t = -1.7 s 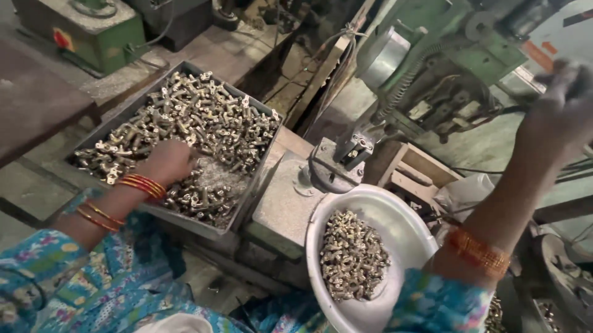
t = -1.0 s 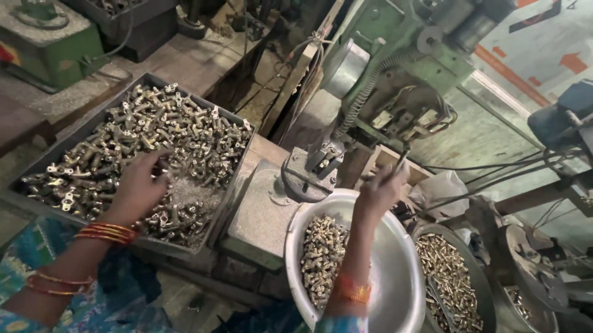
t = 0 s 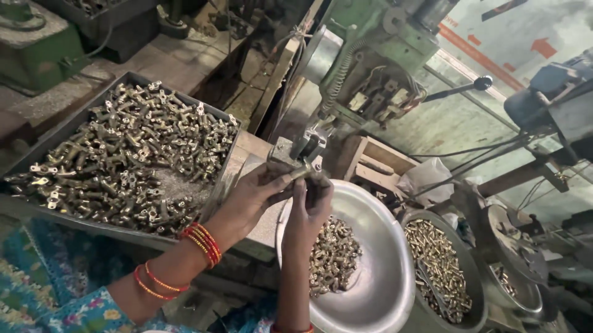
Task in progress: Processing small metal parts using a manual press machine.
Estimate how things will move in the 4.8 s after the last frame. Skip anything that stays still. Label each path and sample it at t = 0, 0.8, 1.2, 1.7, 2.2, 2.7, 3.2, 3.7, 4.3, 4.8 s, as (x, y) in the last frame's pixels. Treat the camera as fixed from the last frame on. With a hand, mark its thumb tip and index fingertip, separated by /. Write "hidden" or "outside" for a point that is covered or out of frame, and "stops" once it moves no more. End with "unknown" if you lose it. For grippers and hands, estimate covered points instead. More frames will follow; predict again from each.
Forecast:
press lever with black ball knob: (456, 91) (456, 91) (456, 91) (458, 85) (388, 140) (458, 89) (458, 89) (449, 91) (383, 139) (462, 87)
small brass part: (308, 173) (309, 138) (313, 138) (313, 138) (313, 138) (314, 140) hidden hidden hidden hidden
small brass part: hidden hidden hidden hidden hidden (182, 170) (322, 138) (316, 139) (316, 139) (321, 143)
left hand: (284, 177)/(288, 171) (133, 149)/(137, 141) (90, 152)/(94, 145) (139, 154)/(138, 142) (179, 214)/(172, 208) (180, 170)/(186, 162) (316, 152)/(321, 142) (211, 151)/(214, 140) (189, 198)/(192, 193) (277, 153)/(283, 138)
right hand: (300, 181)/(306, 174) (311, 165)/(311, 141) (313, 169)/(311, 145) (477, 42)/(472, 52) (378, 141)/(391, 132) (319, 155)/(329, 135) (352, 197)/(374, 181) (473, 70)/(471, 69) (373, 140)/(385, 134) (318, 155)/(330, 135)

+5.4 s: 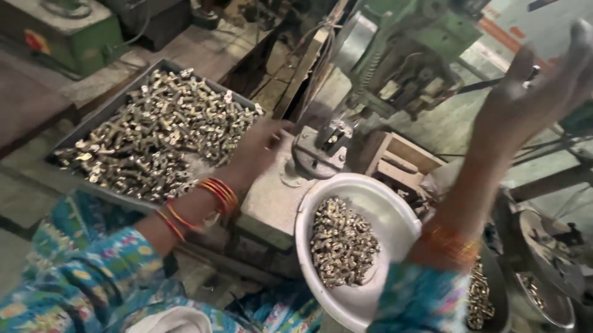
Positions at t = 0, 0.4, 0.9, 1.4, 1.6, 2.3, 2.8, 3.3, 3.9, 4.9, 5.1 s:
press lever with black ball knob: (489, 84) (422, 140) (406, 147) (487, 90) (487, 90) (410, 143) (479, 82) (479, 82) (442, 137) (490, 88) (490, 88)
small brass part: (338, 131) (338, 131) (338, 131) (367, 170) hidden hidden hidden hidden hidden hidden hidden
small brass part: hidden hidden (208, 166) (334, 134) (333, 137) (334, 135) (367, 168) hidden hidden hidden hidden
small brass part: hidden hidden hidden hidden hidden hidden (217, 151) (335, 134) (336, 135) (352, 155) hidden
small brass part: hidden hidden hidden hidden hidden hidden hidden hidden hidden (218, 168) (248, 165)
left hand: (280, 144)/(289, 125) (200, 188)/(205, 184) (211, 175)/(214, 168) (330, 152)/(338, 140) (324, 157)/(332, 143) (193, 192)/(195, 191) (229, 155)/(227, 152) (331, 151)/(335, 139) (211, 181)/(211, 178) (220, 167)/(221, 165) (243, 163)/(247, 160)
right hand: (522, 63)/(557, 52) (421, 155)/(411, 162) (388, 156)/(397, 149) (359, 171)/(378, 157) (405, 167)/(416, 160) (392, 160)/(391, 157) (368, 157)/(393, 142) (368, 180)/(388, 169) (453, 131)/(447, 150) (345, 152)/(362, 138) (350, 175)/(365, 165)

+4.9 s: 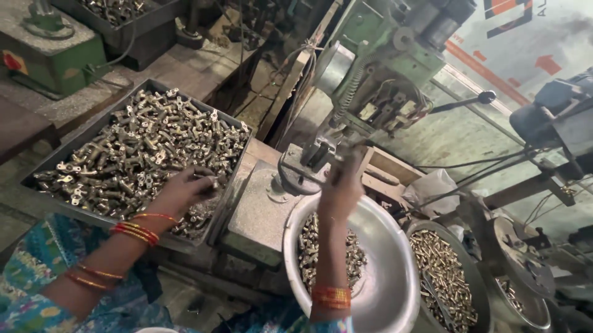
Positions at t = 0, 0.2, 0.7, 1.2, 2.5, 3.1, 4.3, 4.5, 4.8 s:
small brass part: (209, 180) (239, 176) (318, 148) (327, 144) (341, 167) hidden hidden hidden hidden
small brass part: hidden hidden hidden hidden (323, 145) (328, 142) (333, 161) hidden hidden
small brass part: hidden hidden hidden hidden hidden hidden (301, 151) (320, 145) (326, 143)
left hand: (211, 180)/(212, 177) (234, 175)/(238, 172) (265, 175)/(271, 168) (196, 179)/(202, 174) (312, 164)/(322, 156) (232, 160)/(235, 158) (305, 160)/(308, 146) (316, 160)/(320, 149) (291, 149)/(295, 138)
right hand: (333, 161)/(348, 148) (338, 183)/(352, 174) (312, 161)/(316, 155) (498, 68)/(519, 60) (335, 173)/(345, 157) (483, 77)/(477, 80) (330, 163)/(341, 149) (359, 182)/(375, 171) (482, 84)/(498, 77)

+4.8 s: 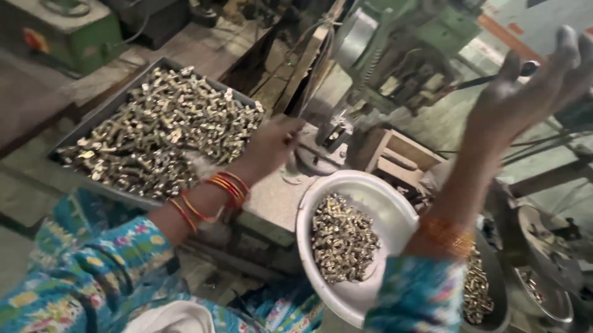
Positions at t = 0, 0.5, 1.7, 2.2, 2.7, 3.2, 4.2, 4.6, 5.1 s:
press lever with black ball knob: (489, 80) (404, 138) (480, 81) (480, 81) (480, 81) (468, 78) (478, 80) stops
small brass part: hidden hidden (222, 169) (295, 161) (330, 130) (329, 127) (331, 136) hidden hidden
small brass part: hidden hidden hidden hidden hidden hidden (243, 147) (328, 127) (329, 132)
left hand: (298, 136)/(302, 124) (193, 189)/(199, 184) (220, 170)/(230, 167) (258, 175)/(264, 164) (201, 154)/(206, 150) (185, 167)/(188, 161) (246, 156)/(250, 140) (325, 150)/(332, 132) (261, 155)/(267, 139)
right hand: (506, 64)/(525, 57) (391, 150)/(392, 149) (275, 186)/(276, 175) (289, 165)/(292, 161) (324, 142)/(330, 132) (499, 31)/(494, 30) (332, 153)/(347, 135) (351, 179)/(368, 166) (508, 48)/(512, 42)

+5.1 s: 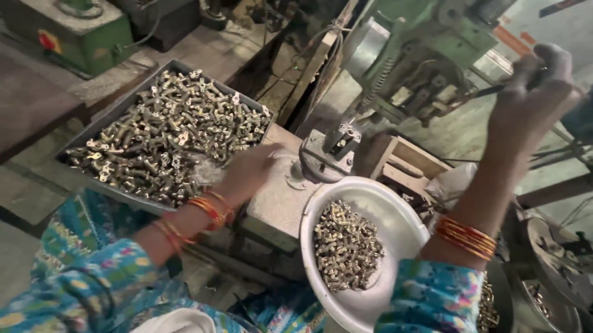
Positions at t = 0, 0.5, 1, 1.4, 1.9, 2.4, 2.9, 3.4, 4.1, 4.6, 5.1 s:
press lever with black ball knob: (497, 89) (409, 149) (494, 87) (494, 87) (508, 90) (413, 154) (497, 86) (497, 86) (497, 86) (461, 128) (410, 138)
small brass part: hidden hidden (208, 146) (329, 138) (347, 139) (347, 139) (346, 139) hidden hidden hidden hidden
small brass part: hidden hidden hidden hidden hidden hidden (247, 153) (301, 167) (336, 136) stops
left hand: (271, 159)/(278, 143) (186, 169)/(186, 166) (212, 149)/(213, 139) (319, 153)/(322, 140) (293, 150)/(299, 139) (186, 174)/(187, 171) (253, 157)/(251, 153) (295, 161)/(293, 156) (181, 139)/(181, 127) (200, 187)/(206, 180) (210, 165)/(213, 150)
right hand: (528, 61)/(532, 55) (399, 154)/(402, 158) (341, 158)/(361, 141) (366, 179)/(390, 164) (539, 57)/(570, 44) (399, 162)/(403, 160) (345, 161)/(365, 141) (310, 174)/(319, 161) (492, 105)/(514, 106) (470, 119)/(466, 121) (397, 143)/(415, 137)

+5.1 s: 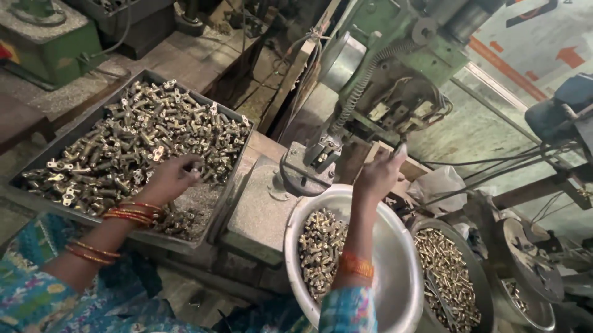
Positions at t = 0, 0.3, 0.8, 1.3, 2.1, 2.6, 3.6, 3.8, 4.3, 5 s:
press lever with black ball knob: (400, 146) (485, 97) (485, 97) (474, 94) (402, 156) (486, 99) (486, 99) (486, 99) (425, 149) (479, 87)
small brass part: (195, 169) (243, 159) (330, 140) (333, 142) (329, 146) (368, 168) hidden hidden hidden hidden
small brass part: hidden hidden hidden hidden hidden (249, 163) (330, 144) (329, 145) (329, 145) (337, 150)
left hand: (198, 175)/(200, 159) (240, 165)/(251, 148) (322, 154)/(338, 137) (322, 185)/(330, 145) (172, 187)/(180, 182) (254, 171)/(258, 152) (153, 128)/(157, 122) (150, 141)/(147, 133) (176, 190)/(179, 184) (233, 173)/(240, 150)
right hand: (388, 150)/(406, 144) (329, 163)/(341, 144) (367, 195)/(381, 182) (509, 51)/(502, 59) (390, 158)/(409, 151) (348, 175)/(373, 161) (324, 161)/(328, 154) (444, 120)/(473, 116) (424, 158)/(423, 158) (346, 169)/(357, 159)

